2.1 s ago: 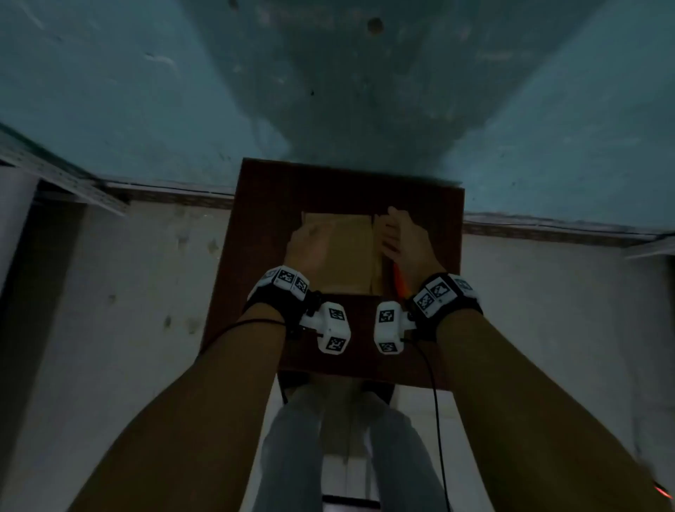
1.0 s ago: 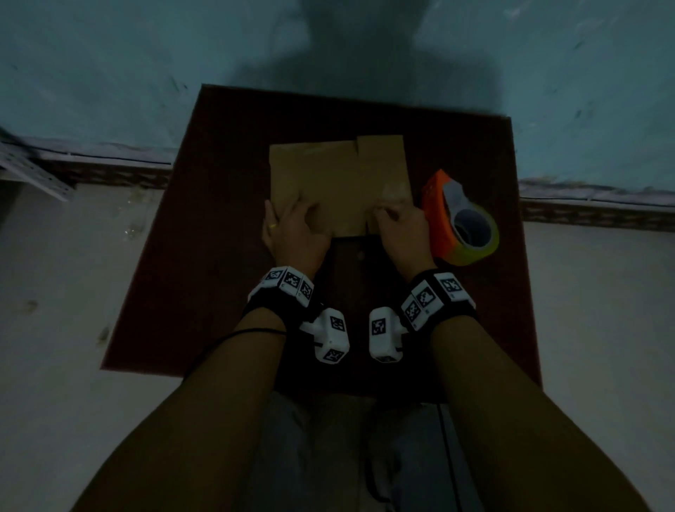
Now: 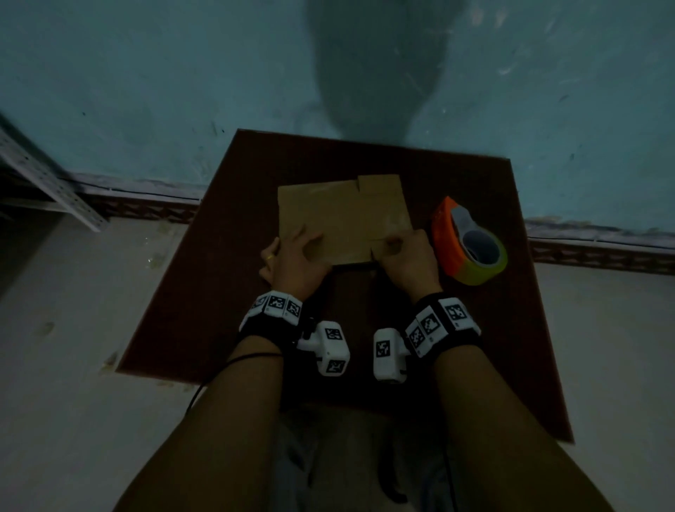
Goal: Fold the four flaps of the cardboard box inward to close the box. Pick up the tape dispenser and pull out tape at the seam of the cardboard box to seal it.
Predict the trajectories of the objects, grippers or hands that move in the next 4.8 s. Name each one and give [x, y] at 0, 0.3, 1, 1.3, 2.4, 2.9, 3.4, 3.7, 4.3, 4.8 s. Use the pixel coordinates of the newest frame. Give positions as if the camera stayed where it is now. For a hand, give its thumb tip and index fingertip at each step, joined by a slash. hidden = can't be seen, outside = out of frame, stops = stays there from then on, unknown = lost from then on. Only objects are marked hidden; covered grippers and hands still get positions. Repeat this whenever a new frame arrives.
brown cardboard box: [344, 221] [335, 191] [344, 187] [348, 196] [345, 213] [349, 220] [354, 226] [355, 227] [358, 229] [360, 240]
orange tape dispenser with tape roll: [467, 243] [467, 243] [467, 243] [467, 243] [467, 243] [467, 243] [467, 243] [467, 243] [468, 217] [403, 178]
left hand: [329, 265]/[324, 234] [334, 224]/[281, 192] [290, 157]/[281, 140] [299, 161]/[295, 154] [315, 182]/[320, 164] [322, 189]/[310, 164] [330, 200]/[318, 199] [327, 198]/[315, 202] [323, 196]/[313, 191] [328, 199]/[321, 190]
right hand: [378, 250]/[387, 242] [369, 234]/[377, 213] [413, 154]/[413, 149] [409, 160]/[407, 161] [393, 177]/[387, 210] [384, 192]/[387, 205] [388, 202]/[407, 191] [420, 203]/[439, 195] [455, 226]/[459, 214] [423, 157]/[425, 187]

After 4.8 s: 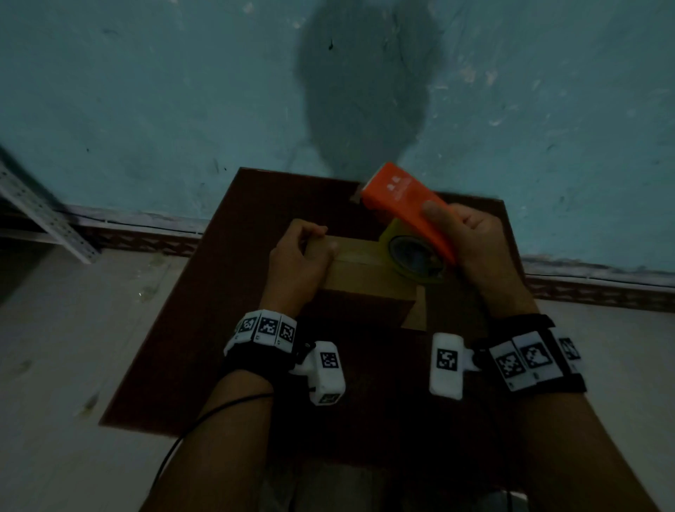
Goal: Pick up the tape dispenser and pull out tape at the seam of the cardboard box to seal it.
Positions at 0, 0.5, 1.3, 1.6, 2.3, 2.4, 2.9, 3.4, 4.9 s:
brown cardboard box: [364, 282] [355, 282] [351, 288] [351, 288] [351, 288] [351, 288] [351, 288] [350, 287] [356, 288]
orange tape dispenser with tape roll: [409, 224] [341, 226] [291, 237] [279, 240] [250, 245] [250, 244] [240, 248] [236, 249] [295, 259]
left hand: [332, 241]/[325, 231] [308, 220]/[327, 227] [303, 234]/[317, 240] [294, 226]/[299, 239] [289, 266]/[299, 268] [292, 269]/[303, 271] [305, 269]/[293, 272] [304, 261]/[309, 267] [333, 270]/[323, 246]
right hand: [429, 204]/[429, 231] [366, 211]/[383, 229] [345, 214]/[375, 230] [339, 215]/[365, 229] [315, 218]/[346, 227] [313, 217]/[345, 227] [305, 219]/[336, 224] [303, 219]/[336, 225] [321, 219]/[362, 233]

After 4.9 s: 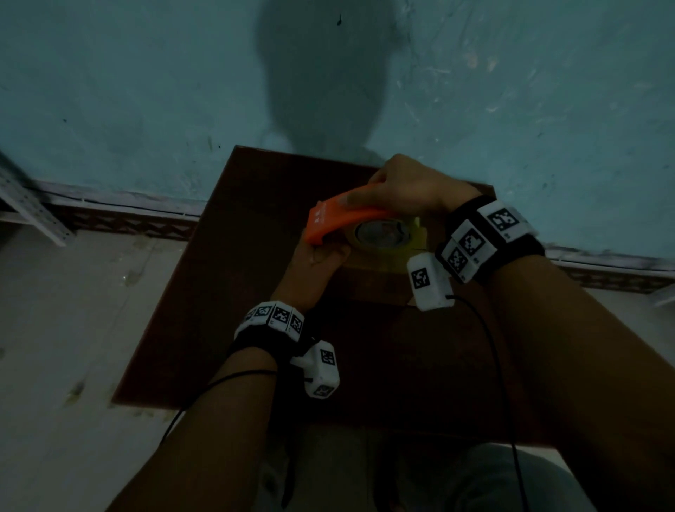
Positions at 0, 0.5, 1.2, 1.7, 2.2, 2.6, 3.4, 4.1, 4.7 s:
brown cardboard box: [371, 264] [376, 260] [381, 258] [377, 256] [317, 229] [309, 223] [320, 221] stops
orange tape dispenser with tape roll: [365, 223] [432, 225] [493, 242] [484, 249] [402, 250] [387, 253] [425, 274] [399, 273] [396, 271]
left hand: [344, 248]/[332, 225] [344, 245]/[322, 205] [346, 243]/[327, 201] [343, 238]/[326, 201] [324, 217]/[302, 199] [343, 218]/[335, 202] [346, 218]/[334, 200] [356, 242]/[337, 198] [353, 239]/[336, 200]
right hand: [340, 196]/[375, 211] [415, 201]/[439, 218] [480, 223]/[501, 236] [471, 229]/[484, 241] [398, 231]/[413, 251] [383, 239]/[390, 257] [419, 252]/[417, 272] [375, 250]/[395, 267] [376, 244]/[400, 257]

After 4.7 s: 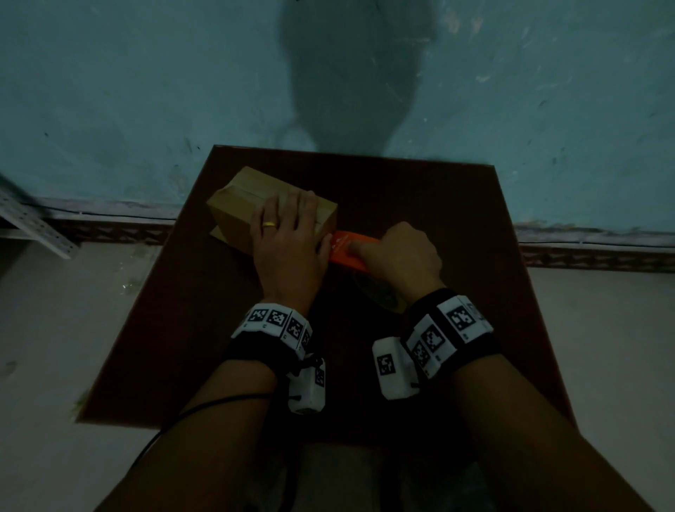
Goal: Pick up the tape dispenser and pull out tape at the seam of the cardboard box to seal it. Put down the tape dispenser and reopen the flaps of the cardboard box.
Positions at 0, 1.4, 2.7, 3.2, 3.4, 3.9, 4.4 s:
brown cardboard box: [271, 217] [284, 217] [340, 195] [343, 211] [344, 210] [347, 203] [344, 197]
orange tape dispenser with tape roll: [369, 268] [465, 246] stops
left hand: [326, 235]/[304, 193] [267, 198]/[219, 174] [310, 205]/[285, 191] [279, 192]/[282, 208] [284, 205]/[289, 210] [305, 192]/[297, 203] [296, 178]/[293, 201]
right hand: [350, 240]/[379, 252] [393, 227]/[409, 216] [377, 219]/[389, 206] [398, 178]/[385, 189] [397, 200]/[390, 210] [393, 201]/[391, 212] [397, 186]/[384, 207]

